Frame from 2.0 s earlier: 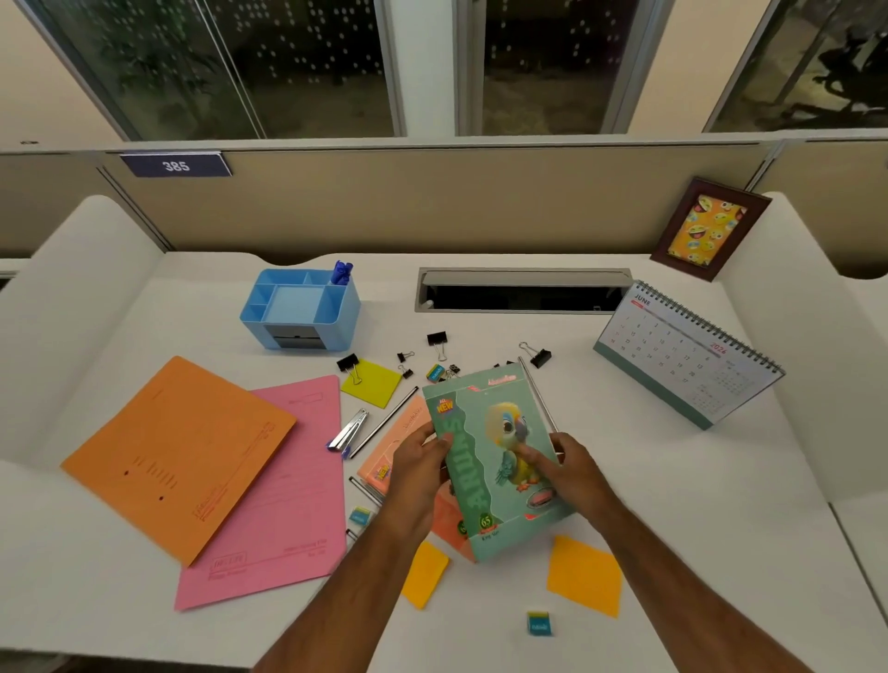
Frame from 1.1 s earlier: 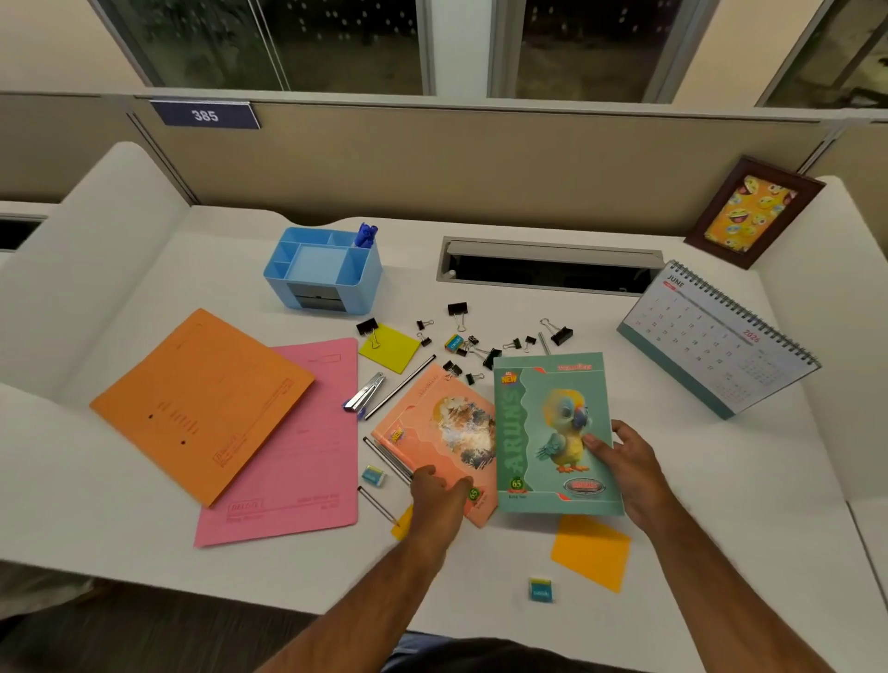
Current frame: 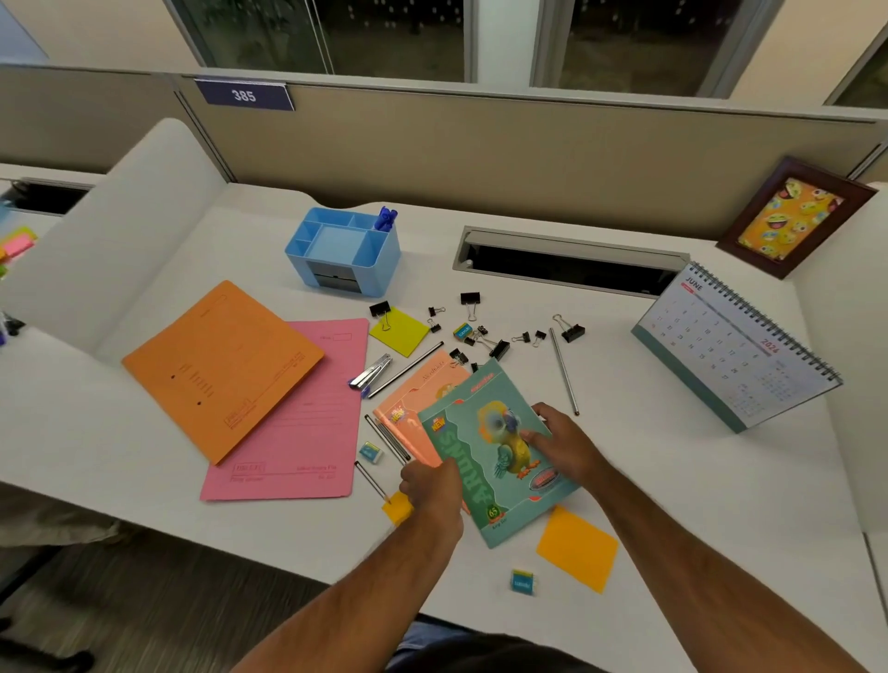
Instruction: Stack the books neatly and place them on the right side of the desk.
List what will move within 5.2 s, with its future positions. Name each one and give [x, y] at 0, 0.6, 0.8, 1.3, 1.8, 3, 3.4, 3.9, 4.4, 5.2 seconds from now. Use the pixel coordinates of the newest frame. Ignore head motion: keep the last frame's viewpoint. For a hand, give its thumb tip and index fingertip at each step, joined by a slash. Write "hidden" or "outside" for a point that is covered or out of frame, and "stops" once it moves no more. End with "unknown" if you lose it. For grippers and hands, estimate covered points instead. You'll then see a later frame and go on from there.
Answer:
green parrot notebook: [497, 452] [491, 453] [494, 451] [536, 407] [525, 401] [540, 363] hidden hidden hidden hidden
orange illustrated notebook: [420, 401] [424, 391] [424, 385] [413, 404] [417, 385] [504, 397] [504, 423] [505, 420] [506, 419] [518, 407]
left hand: [452, 466]/[433, 466] [451, 455]/[455, 446] [441, 444]/[449, 442] [374, 414]/[386, 417] [355, 383]/[368, 385] [471, 390]/[474, 368] [471, 419]/[478, 397] [477, 414]/[483, 396] [479, 417]/[482, 395] [483, 425]/[484, 407]
right hand: [524, 430]/[521, 419] [514, 431]/[516, 420] [516, 430]/[518, 420] [564, 400]/[569, 390] [532, 401]/[539, 385] [554, 407]/[563, 381] [550, 430]/[552, 410] [537, 422]/[554, 401] [539, 426]/[555, 400] [561, 427]/[562, 417]

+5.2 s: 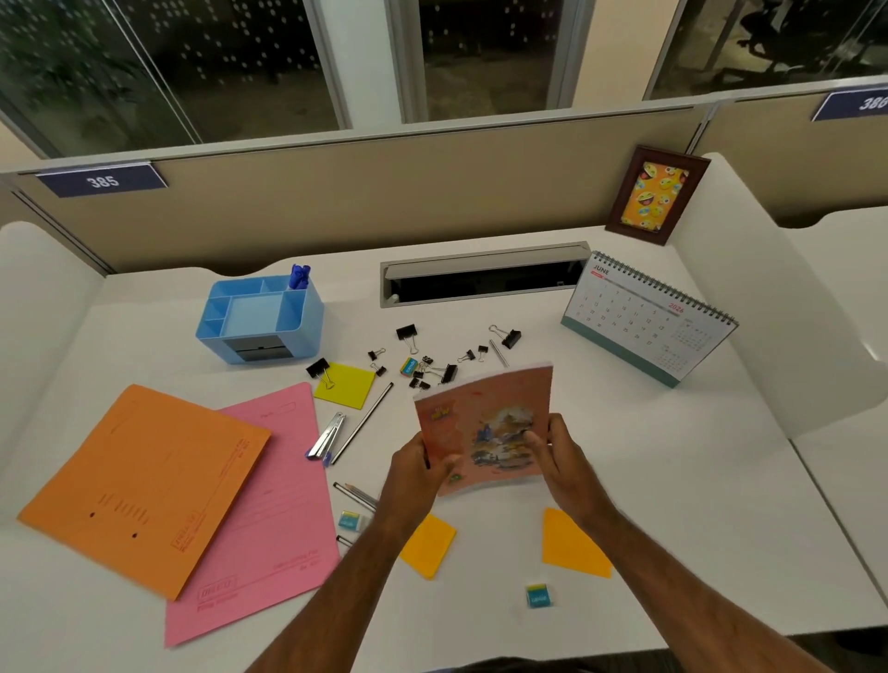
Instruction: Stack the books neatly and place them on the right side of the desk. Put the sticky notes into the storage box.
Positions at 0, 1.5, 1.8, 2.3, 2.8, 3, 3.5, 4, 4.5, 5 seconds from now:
orange illustrated notebook: [486, 429] [658, 474] [661, 477] [653, 476] [666, 472] stops
orange sticky note pad: [573, 543] [573, 543] [573, 543] [573, 543] [573, 543] [568, 537] [573, 539] [549, 491] [477, 453] [400, 402]
left hand: [457, 456]/[453, 437] [637, 472]/[617, 458] [642, 473]/[620, 463] [577, 459]/[549, 439] [544, 518]/[533, 488] [558, 550]/[544, 500] [564, 538]/[556, 520] [533, 498]/[529, 491] [445, 461]/[438, 444] [360, 439]/[355, 425]
right hand: [529, 433]/[527, 423] [699, 465]/[705, 455] [704, 469]/[713, 460] [695, 476]/[712, 467] [571, 529]/[576, 492] [569, 562]/[571, 503] [571, 561]/[574, 503] [568, 505]/[582, 471] [500, 452]/[499, 456] [416, 393]/[421, 392]

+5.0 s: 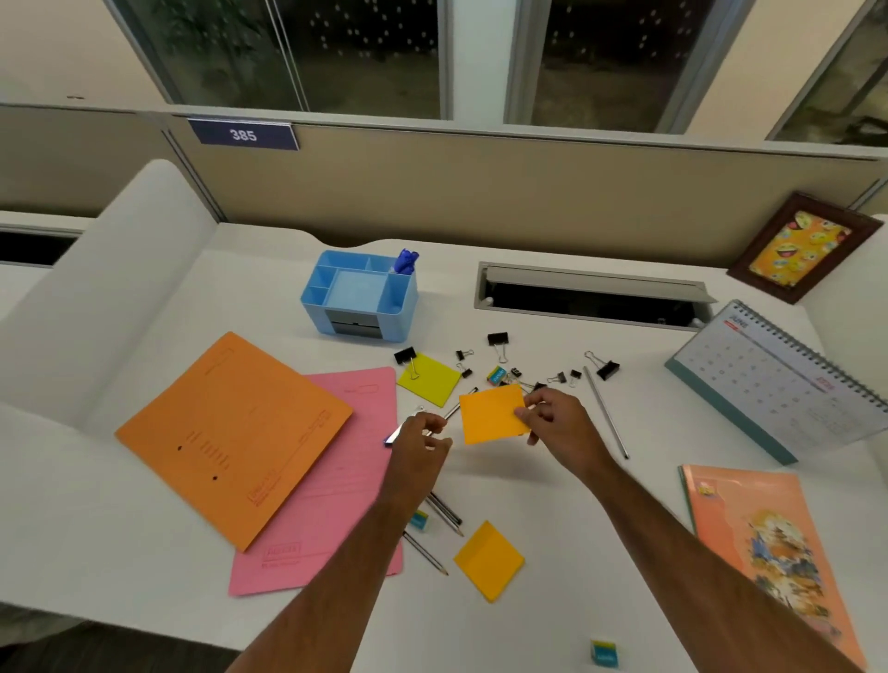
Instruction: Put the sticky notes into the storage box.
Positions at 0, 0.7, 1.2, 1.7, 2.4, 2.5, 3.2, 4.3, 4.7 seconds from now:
orange sticky note pad: [493, 413] [421, 304] [409, 292] [402, 296] stops
orange sticky note pad: [488, 561] [488, 561] [488, 561] [488, 561] [488, 561] [490, 562] [497, 557] [457, 387] [413, 298]
left hand: [447, 441]/[445, 426] [399, 429]/[378, 401] [403, 429]/[379, 400] [405, 428]/[380, 401] [471, 528]/[460, 519] [475, 534]/[464, 525] [486, 520]/[485, 522] [412, 430]/[387, 401] [412, 435]/[375, 399]
right hand: [517, 410]/[523, 410] [437, 300]/[448, 296] [417, 280]/[431, 269] [452, 343]/[460, 337] [499, 556]/[507, 518] [502, 570]/[509, 525] [505, 568]/[516, 525] [471, 391]/[474, 388] [426, 305]/[424, 297]

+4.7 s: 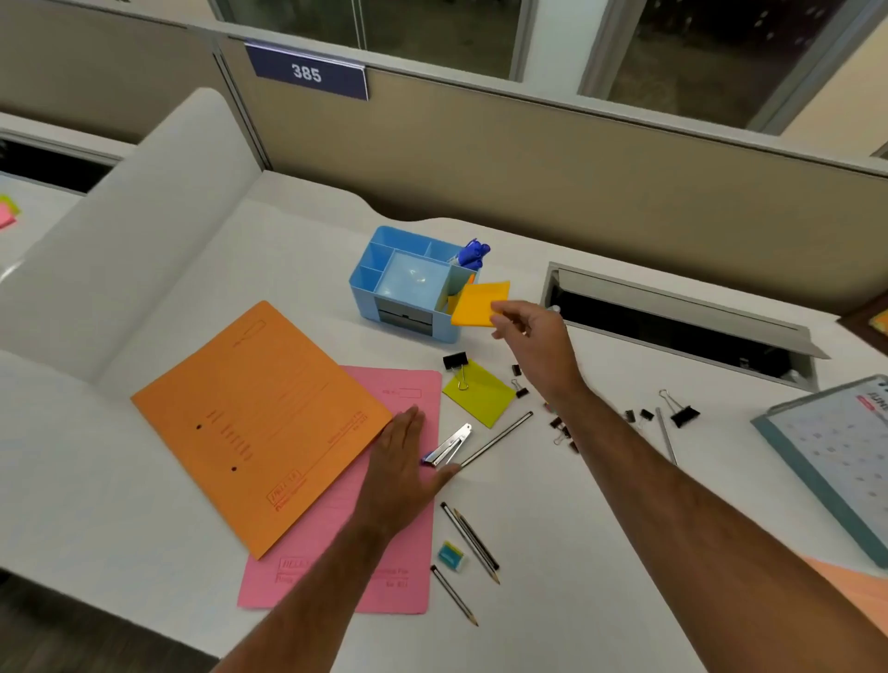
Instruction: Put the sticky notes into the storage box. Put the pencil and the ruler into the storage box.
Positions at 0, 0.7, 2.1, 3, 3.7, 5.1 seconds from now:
orange sticky note pad: [480, 304] [458, 297] [458, 297] [458, 297] hidden hidden
yellow-green sticky note pad: [479, 393] [479, 393] [484, 389] [519, 342] [469, 292] [457, 292]
left hand: [457, 462]/[417, 408] [460, 456]/[421, 407] [490, 391]/[448, 375] [459, 409]/[437, 376] [460, 416]/[432, 380] [469, 439]/[443, 406]
right hand: [498, 317]/[495, 306] [491, 320]/[488, 322] [508, 399]/[509, 398] [548, 341]/[553, 342] [490, 280]/[488, 285] [552, 457]/[552, 461]

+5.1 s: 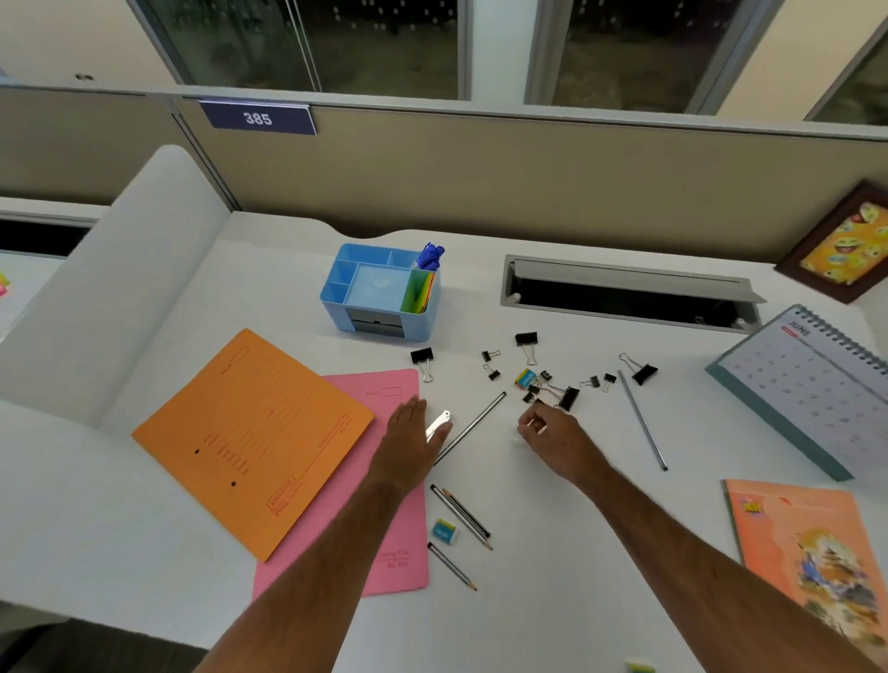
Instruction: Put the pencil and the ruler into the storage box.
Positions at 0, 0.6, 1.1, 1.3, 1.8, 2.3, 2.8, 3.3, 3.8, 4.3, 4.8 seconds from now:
short striped pencil: [468, 513] [468, 513] [457, 501] [464, 493] [512, 473] [505, 422] [448, 329] [416, 247] [386, 241] hidden hidden
short striped pencil: [461, 516] [461, 516] [461, 516] [461, 516] [472, 527] [479, 523] [502, 507] [436, 422] [367, 357] [353, 325] [341, 233]
left hand: [445, 421]/[420, 397] [436, 482]/[409, 437] [423, 496]/[398, 455] [424, 496]/[413, 463] [465, 513]/[464, 499] [470, 510]/[472, 503] [484, 505]/[480, 495] [435, 424]/[432, 416] [365, 365]/[360, 360] [349, 322]/[343, 317] [332, 224]/[326, 230]
right hand: [523, 426]/[523, 430] [508, 506]/[513, 505] [468, 505]/[483, 503] [478, 499]/[490, 496] [519, 494]/[533, 489] [507, 439]/[515, 434] [443, 340]/[445, 329] [414, 257]/[412, 255] [383, 241]/[386, 239] [402, 252]/[398, 251] [442, 307]/[439, 303]

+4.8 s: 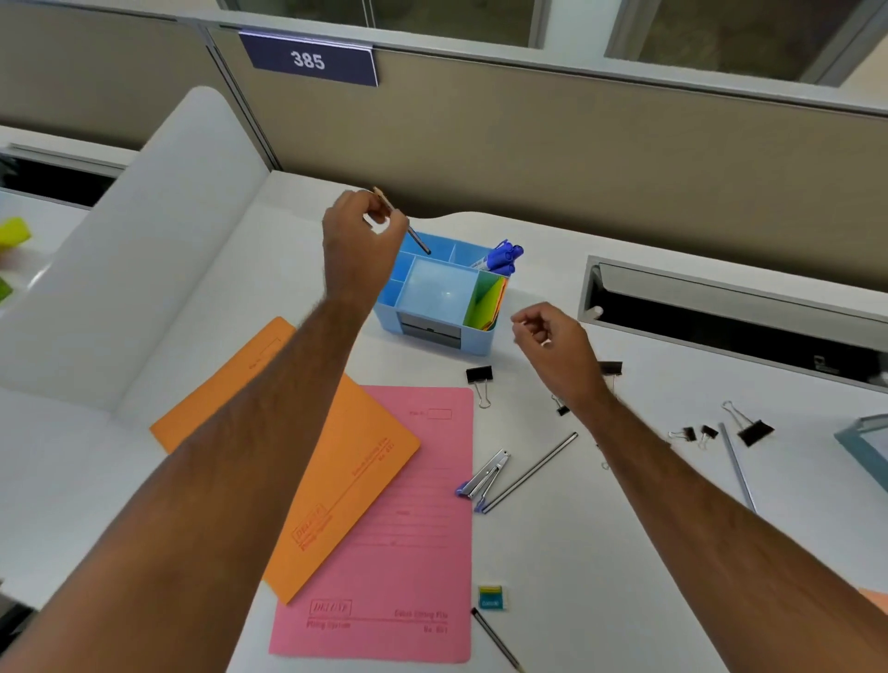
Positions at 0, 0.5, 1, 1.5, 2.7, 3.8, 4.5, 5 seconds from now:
long striped pencil: [530, 472] [530, 472] [530, 472] [560, 451] [541, 413] [473, 245] [465, 256] [462, 264]
left hand: [394, 214]/[386, 221] [404, 230]/[401, 241] [420, 287]/[401, 265] [554, 457]/[544, 437] [530, 402]/[533, 409] [502, 438]/[452, 389] [502, 437]/[452, 389] [501, 455]/[454, 403]
right hand: [518, 328]/[514, 323] [537, 374]/[536, 370] [553, 418]/[547, 413] [577, 467]/[574, 467] [551, 470]/[553, 440] [505, 238]/[497, 235] [503, 257]/[499, 248] [580, 361]/[578, 360]

